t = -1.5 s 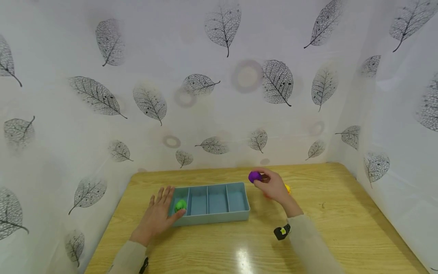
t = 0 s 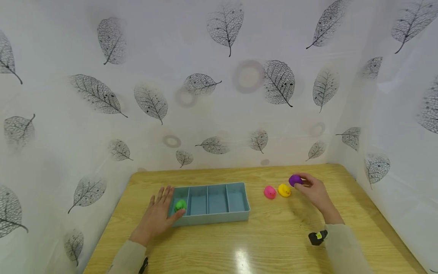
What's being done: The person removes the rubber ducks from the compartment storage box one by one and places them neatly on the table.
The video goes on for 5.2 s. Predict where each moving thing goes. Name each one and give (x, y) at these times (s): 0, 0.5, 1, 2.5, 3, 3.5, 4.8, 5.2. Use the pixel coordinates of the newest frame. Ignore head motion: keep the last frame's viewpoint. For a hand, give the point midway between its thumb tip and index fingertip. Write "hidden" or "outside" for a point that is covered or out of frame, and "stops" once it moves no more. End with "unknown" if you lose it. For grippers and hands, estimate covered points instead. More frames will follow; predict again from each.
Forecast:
purple rubber duck: (296, 180) (300, 184) (302, 188) (299, 189) stops
right hand: (295, 180) (300, 184) (302, 188) (300, 189) (301, 188) (296, 182) (238, 182) (220, 185)

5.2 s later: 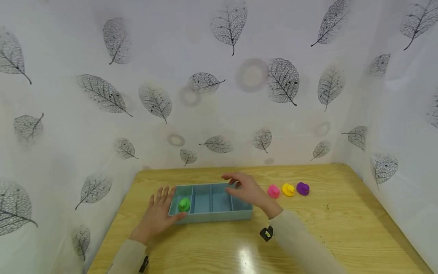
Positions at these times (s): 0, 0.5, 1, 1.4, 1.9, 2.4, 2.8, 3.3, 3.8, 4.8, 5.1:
right hand: (223, 184) (206, 189) (196, 192) (189, 195) (184, 199) (183, 201) (182, 203) (181, 205) (181, 205) (178, 201) (179, 200)

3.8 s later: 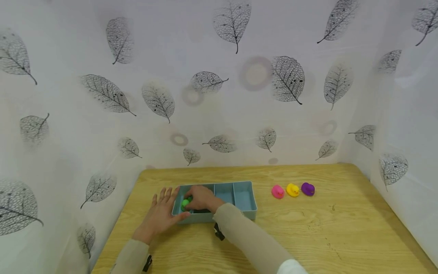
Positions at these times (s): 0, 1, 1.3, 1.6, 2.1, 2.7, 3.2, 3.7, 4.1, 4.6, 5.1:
green rubber duck: (186, 203) (183, 199) (184, 198) (186, 196) (195, 190) (205, 186) (216, 181) (226, 180) (238, 178) (252, 176) (266, 174)
right hand: (184, 204) (182, 200) (182, 200) (184, 198) (191, 194) (201, 191) (212, 184) (221, 183) (234, 181) (249, 177) (263, 175)

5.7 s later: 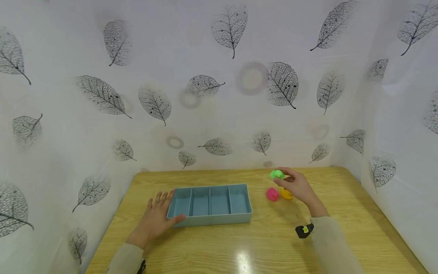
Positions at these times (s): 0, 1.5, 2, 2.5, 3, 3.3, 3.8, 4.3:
green rubber duck: (277, 175) (306, 178) (314, 180) (318, 185) (316, 189) stops
right hand: (276, 175) (305, 176) (314, 179) (318, 184) (317, 187) stops

